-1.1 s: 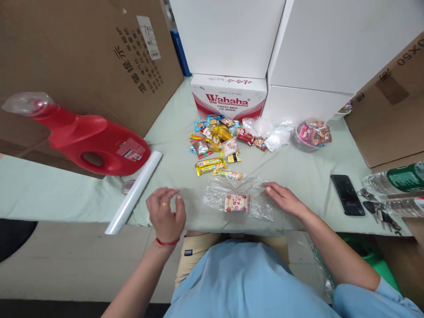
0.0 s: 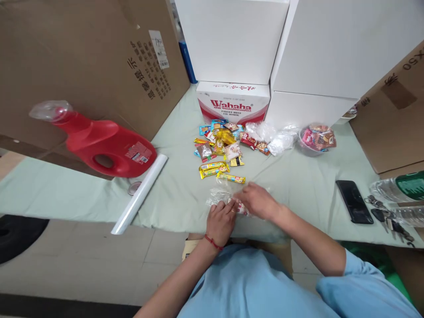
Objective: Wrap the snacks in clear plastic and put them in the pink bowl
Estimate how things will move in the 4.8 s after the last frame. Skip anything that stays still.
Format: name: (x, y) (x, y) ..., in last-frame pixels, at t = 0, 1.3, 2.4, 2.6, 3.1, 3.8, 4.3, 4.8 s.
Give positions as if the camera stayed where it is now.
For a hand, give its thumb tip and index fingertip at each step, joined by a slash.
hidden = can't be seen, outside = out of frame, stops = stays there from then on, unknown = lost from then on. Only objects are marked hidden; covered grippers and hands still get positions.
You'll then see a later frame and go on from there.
white and red snack packet: (238, 206) (237, 203) (231, 197) (261, 177) (309, 132) (310, 134) (319, 134) (321, 137)
clear plastic sheet: (232, 201) (244, 206) (231, 197) (261, 176) (309, 132) (309, 134) (319, 134) (321, 137)
left hand: (234, 210)/(238, 207) (237, 222)/(244, 204) (208, 216)/(211, 211) (209, 211)/(212, 208) (209, 211)/(214, 207) (209, 211)/(214, 207) (209, 212)/(214, 207) (200, 207)/(204, 202)
right hand: (242, 200)/(238, 202) (261, 205)/(261, 194) (231, 203)/(230, 198) (269, 175)/(262, 171) (310, 129)/(308, 127) (308, 132)/(309, 131) (314, 138)/(314, 132) (304, 148)/(300, 139)

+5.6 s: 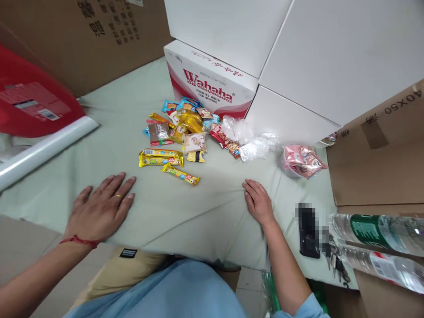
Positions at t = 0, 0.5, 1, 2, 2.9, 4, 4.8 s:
clear plastic sheet: (240, 131) (240, 131) (236, 135) (198, 194) (187, 190) (188, 192) (190, 195)
left hand: (136, 196)/(133, 179) (130, 195)/(133, 180) (123, 202)/(129, 186) (185, 181)/(188, 183) (189, 195)/(189, 194) (187, 184)/(185, 187) (183, 178)/(185, 183)
right hand: (247, 193)/(240, 183) (252, 192)/(244, 187) (226, 139)/(229, 134) (210, 200)/(217, 203) (193, 195)/(192, 200) (196, 192)/(199, 197) (213, 194)/(217, 197)

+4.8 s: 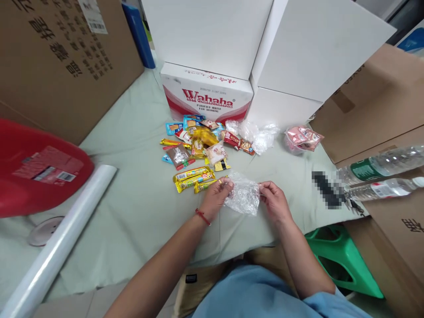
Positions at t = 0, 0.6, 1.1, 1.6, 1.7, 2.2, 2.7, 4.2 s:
left hand: (235, 183)/(232, 188) (230, 181)/(234, 186) (237, 188)/(234, 190) (231, 184)/(227, 187) (230, 183)/(226, 186) (232, 187)/(224, 183) (221, 190)/(226, 181) (236, 186)/(227, 189)
right hand: (260, 186)/(262, 188) (240, 185)/(236, 184) (241, 187)/(239, 185) (255, 187)/(255, 185) (258, 188)/(258, 186) (255, 191)/(256, 181) (275, 186)/(275, 185) (256, 189)/(259, 193)

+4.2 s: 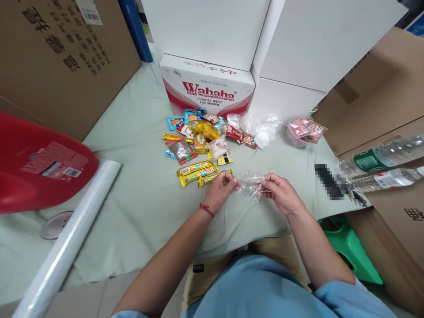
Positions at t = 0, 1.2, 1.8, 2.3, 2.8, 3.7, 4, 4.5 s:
clear plastic sheet: (250, 186) (251, 179) (258, 172) (244, 185) (249, 179) (256, 186) (251, 189) (261, 205)
left hand: (240, 179)/(231, 182) (239, 178)/(230, 178) (224, 169)/(220, 178) (237, 176)/(233, 179) (234, 173)/(227, 177) (232, 180)/(222, 184) (225, 192)/(214, 196) (230, 192)/(224, 198)
right hand: (261, 181)/(264, 185) (254, 176)/(254, 177) (286, 170)/(289, 173) (261, 175)/(263, 179) (275, 171)/(266, 177) (282, 188)/(282, 193) (282, 191)/(279, 196) (277, 187)/(273, 178)

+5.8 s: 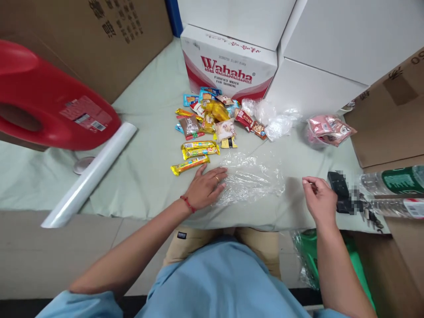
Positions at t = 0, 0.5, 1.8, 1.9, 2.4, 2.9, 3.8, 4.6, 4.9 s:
clear plastic sheet: (250, 178) (245, 179) (250, 185) (248, 186) (246, 181) (250, 188) (241, 186) (237, 187) (235, 188)
orange cracker packet: hidden hidden hidden hidden hidden hidden hidden (239, 114) (262, 131)
red snack packet: (244, 119) (244, 119) (244, 119) (244, 119) (244, 119) (244, 119) (244, 118) (246, 140) (246, 140)
left hand: (224, 185)/(230, 177) (223, 182)/(231, 177) (218, 190)/(211, 196) (211, 195)/(203, 199) (242, 189)/(241, 187) (234, 183)/(238, 168) (220, 190)/(224, 172) stops
right hand: (304, 181)/(301, 180) (247, 202)/(239, 202) (232, 219)/(228, 208) (230, 221)/(225, 207) (227, 227)/(218, 216) (264, 233)/(255, 222) (254, 131)/(255, 121) (240, 121)/(240, 109) (256, 135)/(263, 128)

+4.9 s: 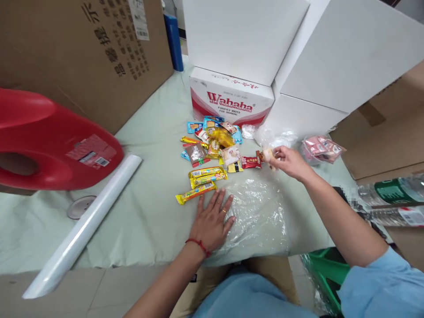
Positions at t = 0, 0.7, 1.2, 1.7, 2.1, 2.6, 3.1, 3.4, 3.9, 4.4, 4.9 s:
clear plastic sheet: (250, 215) (257, 217) (256, 215) (254, 217) (254, 219) (250, 218) (250, 218) (254, 218) (255, 216) (256, 218) (256, 205)
orange cracker packet: (268, 155) (264, 205) (255, 210) (255, 210) (255, 210) (255, 210) (255, 210) (255, 210) hidden hidden hidden
red snack packet: (250, 162) (250, 162) (250, 162) (250, 162) (250, 162) (248, 161) (269, 178) (258, 208) (255, 211) (263, 211) (263, 211)
left hand: (233, 216)/(233, 197) (231, 220)/(231, 201) (221, 236)/(237, 220) (220, 241)/(227, 231) (218, 242)/(226, 232) (218, 240)/(226, 230) (217, 240)/(226, 229) (217, 240)/(228, 228) (216, 240)/(227, 227) (209, 249)/(226, 235) (219, 219)/(220, 216)
right hand: (264, 160)/(269, 152) (265, 214)/(261, 198) (278, 249)/(272, 230) (289, 253)/(280, 246) (256, 180)/(253, 177) (247, 162)/(243, 151) (269, 187)/(272, 178) (263, 216)/(262, 208) (259, 217)/(248, 201) (288, 250)/(282, 228) (295, 218)/(284, 218)

